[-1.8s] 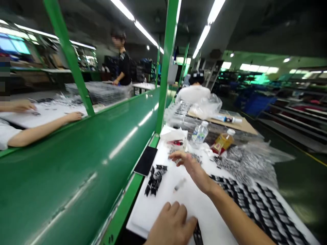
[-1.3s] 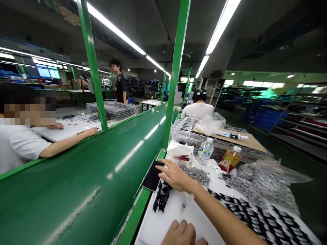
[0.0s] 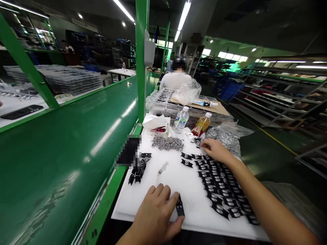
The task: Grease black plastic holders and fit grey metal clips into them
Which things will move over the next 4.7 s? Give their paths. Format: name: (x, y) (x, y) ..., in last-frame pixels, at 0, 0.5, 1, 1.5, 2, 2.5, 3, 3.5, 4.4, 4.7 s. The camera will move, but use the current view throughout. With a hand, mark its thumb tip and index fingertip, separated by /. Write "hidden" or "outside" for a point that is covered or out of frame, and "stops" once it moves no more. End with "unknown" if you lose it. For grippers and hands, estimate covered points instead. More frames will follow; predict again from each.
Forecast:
small grey metal clip: hidden hidden (184, 148) (189, 159) (190, 201) (187, 202) (189, 202) (188, 203) (183, 204) (183, 205)
right hand: (199, 147)/(201, 146) (196, 145)/(197, 142) (180, 150)/(182, 148) (191, 161)/(190, 163) (197, 208)/(187, 202) (195, 209)/(187, 201) (195, 203)/(190, 200) (192, 203)/(187, 203) (189, 205)/(186, 208) (188, 206)/(184, 208)

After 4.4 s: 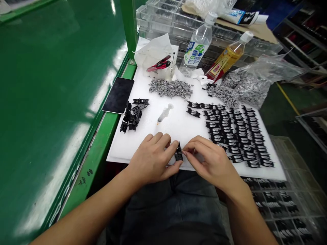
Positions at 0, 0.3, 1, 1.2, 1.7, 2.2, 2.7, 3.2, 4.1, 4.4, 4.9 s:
small grey metal clip: hidden hidden hidden hidden hidden (211, 88) (189, 144) (188, 150) (183, 151) (181, 151) (179, 150)
left hand: (181, 161)/(177, 145) (181, 161)/(177, 146) (181, 162)/(177, 146) (179, 159)/(177, 144) (177, 157)/(177, 142) (178, 158)/(177, 142) (180, 160)/(177, 145) (181, 161)/(177, 145) (175, 160)/(186, 144) (176, 155)/(177, 154) (175, 155)/(179, 154)
right hand: (188, 152)/(185, 156) (187, 154)/(183, 155) (186, 154)/(185, 158) (209, 129)/(208, 133) (219, 94)/(213, 94) (215, 93)/(212, 97) (194, 145)/(190, 146) (193, 149)/(191, 153) (193, 151)/(189, 140) (188, 155)/(179, 144) (190, 153)/(178, 148)

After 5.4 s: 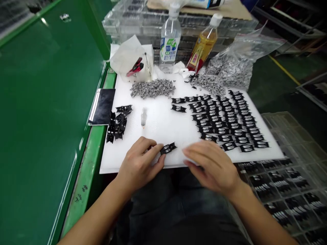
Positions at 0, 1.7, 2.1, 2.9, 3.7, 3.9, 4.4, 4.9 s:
clear grease syringe: (144, 117) (144, 117) (144, 118) (206, 157) (222, 148) (206, 138) (195, 146) (196, 148)
black plastic holder: (168, 148) (179, 112) stops
black plastic holder: hidden (106, 138) (96, 141) (157, 142) (172, 156) stops
left hand: (162, 155)/(165, 149) (104, 141)/(102, 143) (91, 150)/(99, 153) (168, 150)/(159, 145) (177, 165)/(170, 148) stops
right hand: (188, 164)/(181, 157) (184, 204)/(180, 212) (141, 123)/(149, 128) (199, 161)/(197, 158) (226, 144)/(222, 151) (211, 128)/(213, 141) (214, 130)/(205, 153) (215, 134)/(205, 156)

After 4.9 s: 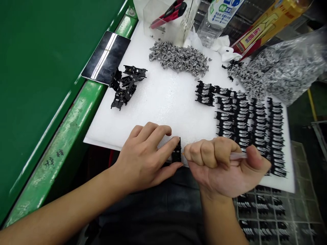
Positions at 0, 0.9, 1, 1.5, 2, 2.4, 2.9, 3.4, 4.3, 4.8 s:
clear grease syringe: (220, 154) (220, 156) (220, 157) (221, 159) (220, 163) (220, 160) (220, 160) (220, 153) (217, 155) (218, 156)
right hand: (268, 147)/(229, 168) (268, 151)/(231, 170) (269, 151)/(230, 172) (270, 154)/(231, 174) (263, 164)/(222, 179) (270, 160)/(229, 177) (267, 160)/(229, 177) (274, 145)/(232, 168) (251, 150)/(226, 169) (252, 153)/(225, 171)

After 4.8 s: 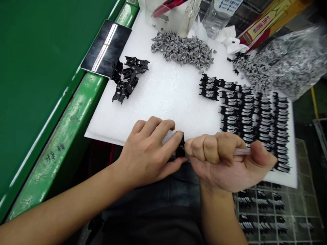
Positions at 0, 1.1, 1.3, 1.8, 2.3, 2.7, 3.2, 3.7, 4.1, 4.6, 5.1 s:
clear grease syringe: (222, 150) (223, 154) (223, 154) (223, 154) (222, 155) (260, 140) (179, 87) stops
small grey metal clip: hidden hidden hidden hidden hidden hidden hidden (198, 65) (214, 59) (191, 131) (185, 147)
left hand: (185, 160)/(179, 134) (186, 161)/(180, 135) (187, 161)/(179, 136) (187, 160)/(179, 135) (187, 160)/(179, 135) (181, 154)/(179, 133) (180, 151)/(180, 132) (179, 154)/(178, 133) (180, 155)/(178, 134) (182, 156)/(180, 133) (182, 157)/(180, 134)
right hand: (262, 145)/(231, 165) (273, 147)/(232, 167) (271, 147)/(231, 169) (270, 149)/(230, 171) (268, 152)/(229, 171) outside/(255, 149) (247, 42)/(232, 56) (200, 68)/(198, 71) (213, 67)/(209, 75) (196, 133)/(193, 133) (194, 149)/(192, 152)

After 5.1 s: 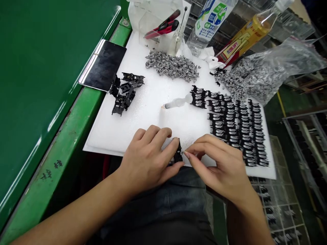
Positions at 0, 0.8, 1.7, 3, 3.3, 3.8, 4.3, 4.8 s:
small grey metal clip: hidden hidden hidden (222, 85) (205, 134) (185, 141) (178, 152) (177, 152)
left hand: (181, 162)/(177, 140) (183, 162)/(176, 142) (183, 162)/(177, 141) (178, 153)/(179, 137) (180, 160)/(177, 139) stops
right hand: (192, 154)/(190, 157) (187, 152)/(184, 156) (190, 154)/(188, 156) (224, 84)/(225, 88) (213, 133)/(209, 133) (190, 140)/(190, 143) (184, 154)/(177, 155) (185, 153)/(182, 155)

